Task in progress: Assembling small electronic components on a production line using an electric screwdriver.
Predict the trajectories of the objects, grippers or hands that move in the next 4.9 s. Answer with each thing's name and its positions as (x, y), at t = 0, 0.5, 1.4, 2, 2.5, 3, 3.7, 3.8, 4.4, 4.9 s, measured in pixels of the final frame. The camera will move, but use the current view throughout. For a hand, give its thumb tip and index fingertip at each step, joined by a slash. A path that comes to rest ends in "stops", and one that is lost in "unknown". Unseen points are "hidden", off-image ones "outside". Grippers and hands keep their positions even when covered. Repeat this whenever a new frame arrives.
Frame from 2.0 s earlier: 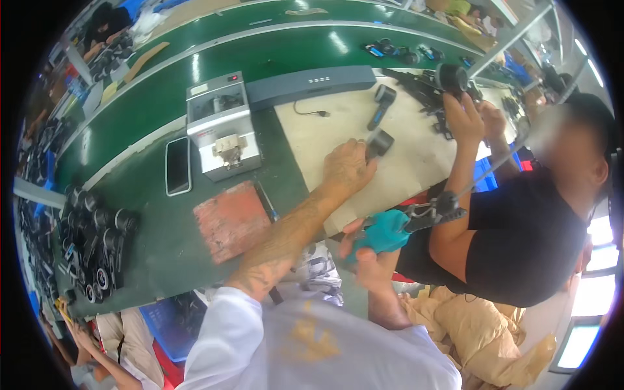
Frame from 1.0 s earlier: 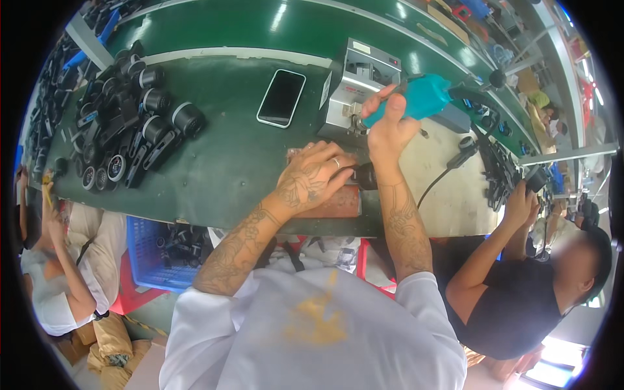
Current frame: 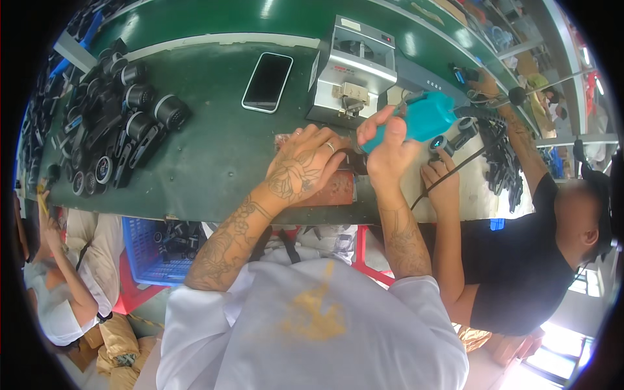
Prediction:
teal electric screwdriver: (415, 120) (420, 85) (428, 143) (420, 136) (449, 222) (429, 224) (442, 213) (443, 204) (411, 75) (426, 106)
black handheld fan: (349, 161) (350, 158) (352, 160) (348, 156) (171, 96) (131, 101) (85, 112) stops
black handheld fan: (437, 150) (437, 150) (437, 150) (437, 150) (437, 150) (437, 150) (416, 168) (392, 171) (351, 162) (350, 156)
left hand: (340, 157)/(342, 145) (337, 155)/(342, 146) (338, 162)/(347, 147) (337, 160)/(342, 143) (167, 122)/(161, 115) (405, 158)/(403, 140) (389, 171)/(386, 156) (361, 172)/(361, 158) (345, 171)/(346, 146) (344, 169)/(348, 144)
right hand: (398, 118)/(379, 116) (407, 73)/(383, 71) (416, 138)/(393, 124) (401, 137)/(380, 132) (461, 230)/(429, 195) (417, 238)/(398, 208) (431, 219)/(415, 198) (439, 213)/(412, 189) (394, 68)/(375, 64) (412, 97)/(385, 94)

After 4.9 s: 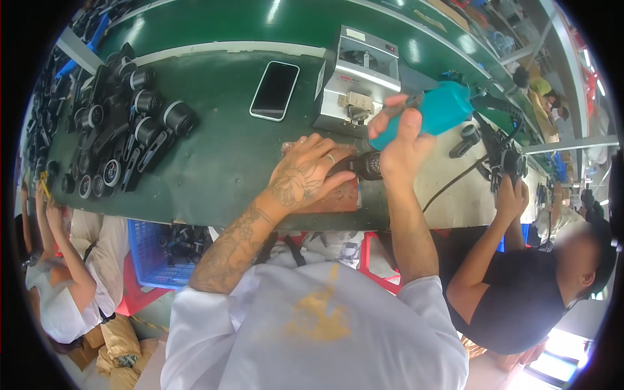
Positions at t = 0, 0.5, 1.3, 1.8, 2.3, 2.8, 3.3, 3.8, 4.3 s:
teal electric screwdriver: (427, 115) (417, 127) (414, 91) (433, 139) (419, 143) (430, 156) (441, 243) (434, 240) (442, 222)
black handheld fan: (354, 165) (351, 165) (350, 169) (355, 170) (361, 173) (357, 194) (88, 120) hidden hidden
black handheld fan: hidden hidden hidden hidden hidden hidden (445, 169) (442, 157) (416, 170)
left hand: (349, 177)/(352, 152) (347, 177)/(348, 152) (341, 171)/(347, 153) (342, 170)/(349, 152) (341, 172)/(346, 154) (346, 184)/(349, 164) (93, 127)/(87, 126) (442, 173)/(433, 149) (388, 179)/(391, 163)
right hand: (414, 107)/(387, 103) (402, 124)/(382, 122) (400, 83)/(382, 78) (425, 131)/(396, 123) (399, 142)/(381, 138) (419, 150)/(393, 144) (430, 250)/(414, 225) (414, 253)/(404, 224) (437, 230)/(416, 208)

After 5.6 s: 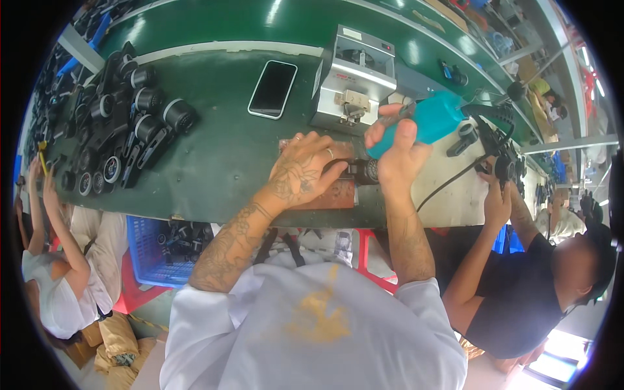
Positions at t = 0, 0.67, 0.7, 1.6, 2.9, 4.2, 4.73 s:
teal electric screwdriver: (421, 123) (409, 126) (409, 124) (425, 134) (447, 210) (461, 235) (421, 175)
black handheld fan: (352, 170) (351, 170) (351, 169) (353, 169) (354, 195) hidden hidden
black handheld fan: hidden hidden hidden hidden (435, 153) (436, 162) (333, 179)
left hand: (340, 168)/(345, 158) (340, 167)/(343, 155) (339, 166)/(342, 154) (339, 163)/(343, 156) (338, 203)/(339, 182) (425, 169)/(422, 155) (324, 188)/(325, 181)
right hand: (411, 117)/(383, 110) (395, 126)/(376, 124) (396, 124)/(376, 122) (415, 124)/(390, 116) (468, 210)/(430, 175) (420, 243)/(414, 219) (394, 180)/(406, 156)

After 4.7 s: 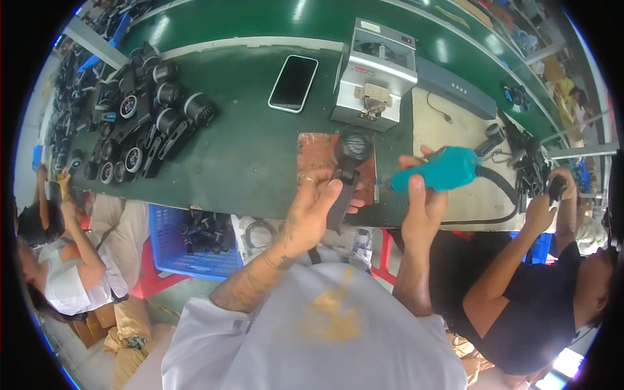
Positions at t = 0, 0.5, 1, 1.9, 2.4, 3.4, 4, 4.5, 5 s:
teal electric screwdriver: (437, 172) (425, 117) stops
black handheld fan: (347, 174) (349, 186) (346, 190) (338, 185) (338, 186) (337, 186) (338, 187) (320, 188) (322, 188)
black fan handle cover: (341, 200) (362, 211) (374, 223) (371, 226) (363, 233) (364, 215) (354, 212) (328, 216) (325, 214)
left hand: (339, 183)/(342, 176) (338, 188)/(362, 182) (339, 191)/(364, 186) (336, 188)/(358, 183) (342, 192)/(359, 186) (327, 185)/(355, 182) (332, 189)/(362, 184) (314, 190)/(330, 173) (306, 189)/(322, 170)
right hand: (412, 176)/(426, 152) (350, 216)/(371, 184) (362, 226)/(387, 195) (369, 225)/(371, 197) (357, 238)/(360, 207) (351, 219)/(370, 195) (348, 217)/(362, 195) (323, 244)/(357, 215) (324, 237)/(334, 230)

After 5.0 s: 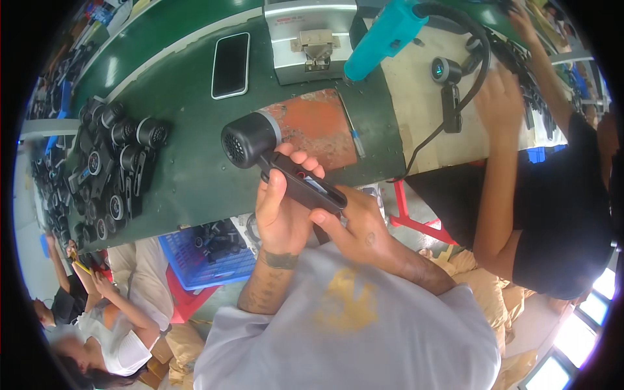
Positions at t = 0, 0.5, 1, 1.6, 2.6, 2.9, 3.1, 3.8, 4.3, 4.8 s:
teal electric screwdriver: (384, 39) (384, 39) (394, 45) (471, 66) (383, 26) (383, 35) (380, 44) outside (387, 18) (401, 65)
black handheld fan: (283, 168) (290, 144) (307, 140) (331, 114) (326, 118) (326, 119) (325, 120) (327, 118) (327, 115) (333, 117)
left hand: (270, 173)/(285, 143) (309, 167)/(303, 135) (313, 159)/(299, 139) (333, 122)/(333, 95) (336, 129)/(330, 97) (336, 129)/(328, 100) (337, 131)/(329, 100) (329, 127)/(327, 99) (322, 122)/(323, 98) (327, 126)/(324, 106)
right hand: (312, 217)/(322, 205) (362, 158)/(372, 137) (374, 64)/(387, 39) (469, 53)/(436, 31) (358, 28)/(343, 31) (356, 42)/(343, 42) (357, 49)/(346, 54) outside (357, 18)/(340, 22) (381, 64)/(357, 61)

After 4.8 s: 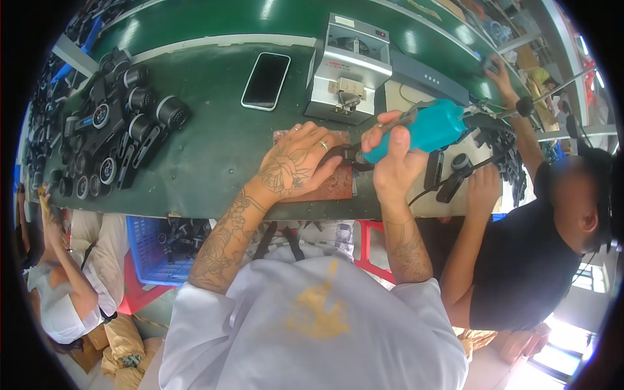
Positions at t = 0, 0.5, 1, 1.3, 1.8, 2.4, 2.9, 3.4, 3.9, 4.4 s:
teal electric screwdriver: (417, 132) (408, 133) (439, 214) (419, 206) (433, 236) (453, 147) (400, 70) (414, 105) (404, 106) (403, 68)
black handheld fan: (348, 155) (341, 151) (134, 97) (109, 100) (73, 106) stops
black handheld fan: (434, 167) (434, 167) (434, 167) (434, 167) (433, 154) (354, 154) (343, 154) stops
left hand: (336, 161)/(337, 144) (336, 161)/(340, 143) (136, 122)/(128, 114) (107, 75)/(109, 63) (445, 169)/(429, 146) (338, 156)/(341, 144) (345, 167)/(346, 140) (344, 164)/(344, 139) (344, 164)/(339, 140) (341, 160)/(344, 138)
right hand: (403, 127)/(381, 118) (383, 130)/(370, 128) (440, 226)/(414, 193) (395, 214)/(390, 199) (414, 246)/(402, 219) (455, 153)/(417, 122) (385, 67)/(368, 65) (401, 100)/(376, 95) (386, 106)/(370, 107) (382, 60)/(368, 58)

